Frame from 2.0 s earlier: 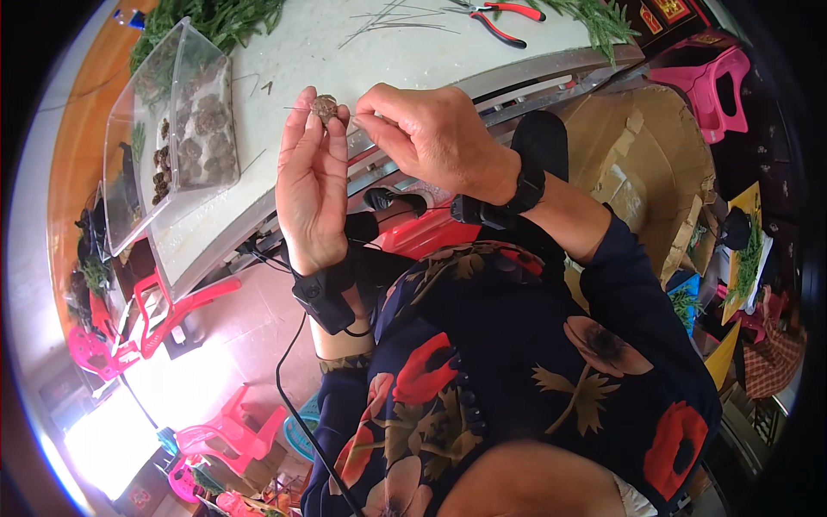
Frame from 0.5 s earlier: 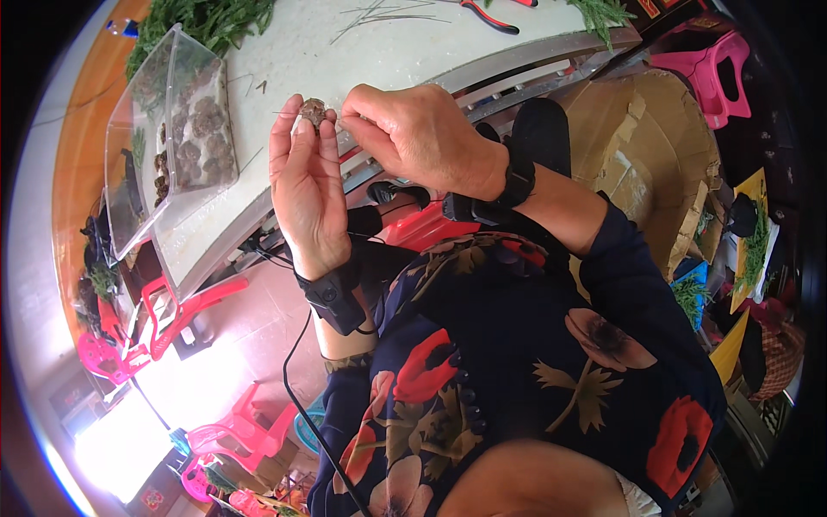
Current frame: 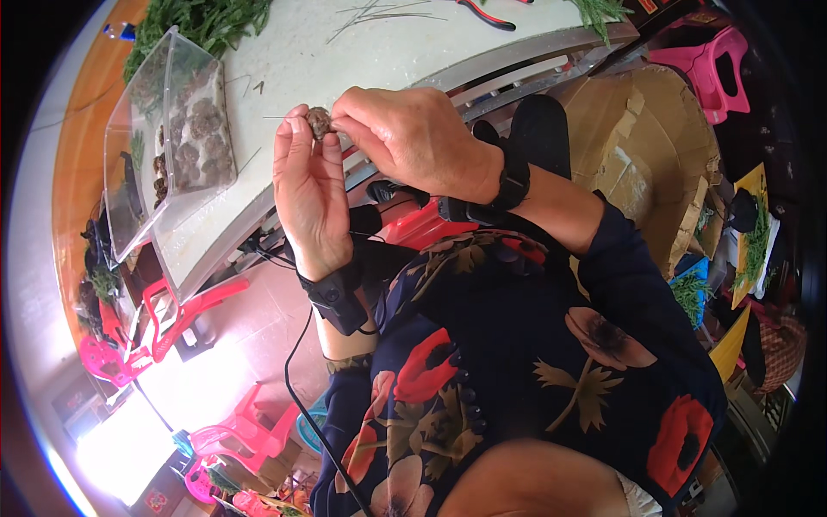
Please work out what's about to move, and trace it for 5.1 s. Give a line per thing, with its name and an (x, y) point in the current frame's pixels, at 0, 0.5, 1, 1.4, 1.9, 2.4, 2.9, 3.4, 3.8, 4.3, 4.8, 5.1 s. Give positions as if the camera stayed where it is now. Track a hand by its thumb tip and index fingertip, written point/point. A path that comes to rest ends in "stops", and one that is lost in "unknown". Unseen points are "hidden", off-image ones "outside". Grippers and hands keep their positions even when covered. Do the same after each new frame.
small brown pine cone: (318, 123) (300, 136) (294, 161) (316, 163) (311, 212) hidden hidden hidden hidden (276, 235) (300, 175) (344, 141)
thin metal wire: (308, 121) (284, 131) (310, 151) (297, 160) hidden hidden hidden hidden hidden hidden (294, 148) (324, 112)
handful of small pine cones: hidden hidden hidden hidden hidden hidden (177, 180) (172, 189) (167, 198) (246, 47) (297, 59) (297, 59)
clear plastic bin: (172, 142) (172, 142) (172, 142) (172, 142) (172, 142) (172, 142) (188, 164) (179, 176) (193, 172) (170, 174) stops
left hand: (292, 127)/(297, 110) (267, 142)/(277, 123) (264, 163)/(269, 149) (285, 167)/(295, 156) (293, 205)/(302, 215) (289, 249)/(295, 253) (276, 263)/(283, 268) (276, 264)/(283, 268) (269, 267)/(275, 269) (264, 230)/(267, 226) (279, 171)/(277, 161) (323, 130)/(324, 124)
right hand: (344, 122)/(347, 117) (339, 118)/(336, 111) (331, 139)/(327, 132) (333, 127)/(327, 120) (285, 167)/(276, 153) (201, 50)/(197, 44) (195, 184)/(171, 181) (180, 225)/(171, 229) (177, 203)/(178, 206) (240, 66)/(239, 65) (314, 94)/(305, 78) (322, 120)/(318, 126)

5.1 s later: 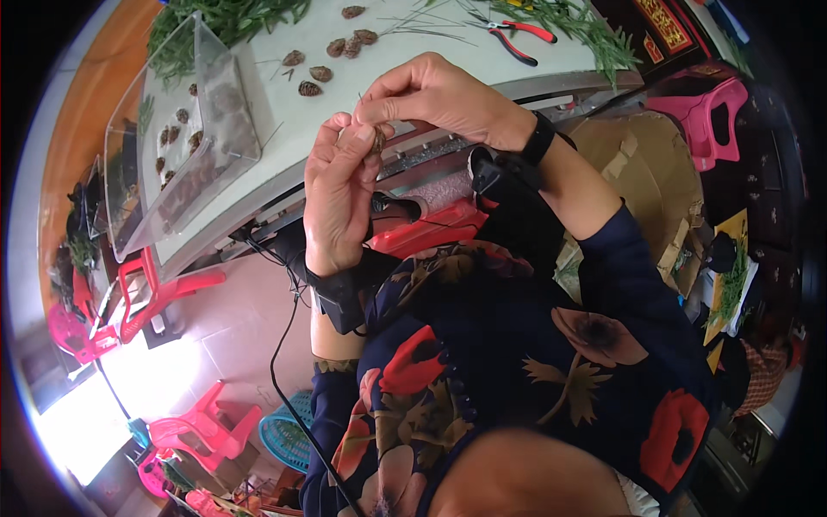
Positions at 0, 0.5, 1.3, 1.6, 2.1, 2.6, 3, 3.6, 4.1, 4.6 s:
small brown pine cone: (375, 140) (359, 106) (345, 116) (336, 120) (325, 137) (308, 145) (308, 131) (358, 128) (368, 130) (386, 123)
thin metal wire: (363, 109) (365, 90) (355, 99) (345, 99) (330, 107) (309, 114) (308, 101) (364, 96) (374, 109) (390, 105)
left hand: (359, 125)/(358, 120) (352, 93)/(370, 106) (339, 98)/(351, 111) (338, 99)/(345, 114) (330, 115)/(341, 130) (300, 132)/(316, 141) (302, 116)/(318, 127) (346, 110)/(364, 125) (362, 113)/(371, 130) (380, 108)/(389, 122)
right hand: (363, 115)/(354, 121) (372, 73)/(363, 73) (357, 100)/(354, 97) (353, 99)/(354, 98) (356, 128)/(383, 106) (506, 108)/(523, 102) (428, 146)/(449, 142) (392, 105)/(392, 103) (395, 100)/(390, 92) (407, 108)/(400, 96)

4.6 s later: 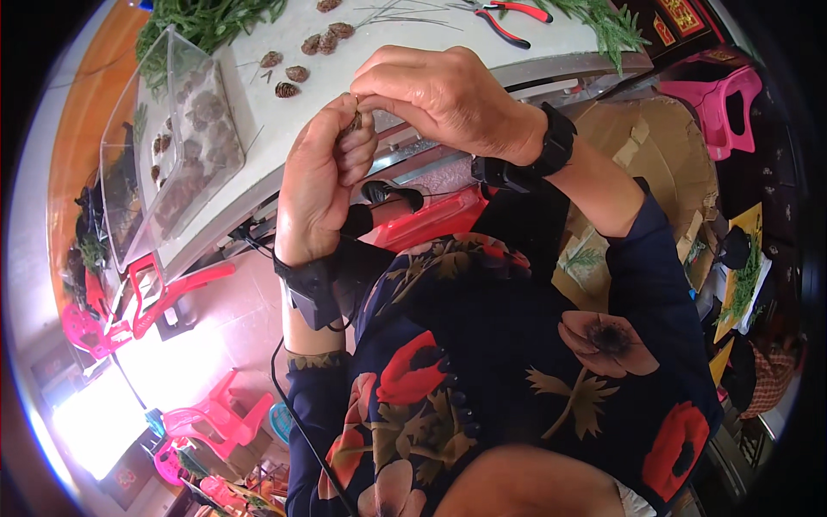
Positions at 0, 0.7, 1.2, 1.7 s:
small brown pine cone: (354, 123) hidden hidden (390, 58)
thin metal wire: (357, 103) (379, 81) (392, 91) hidden
left hand: (347, 107)/(358, 122) (369, 90)/(374, 109) (386, 95)/(389, 106) (407, 52)/(394, 55)
right hand: (375, 105)/(365, 93) (407, 68)/(394, 65) (399, 88)/(392, 77) (409, 40)/(392, 49)

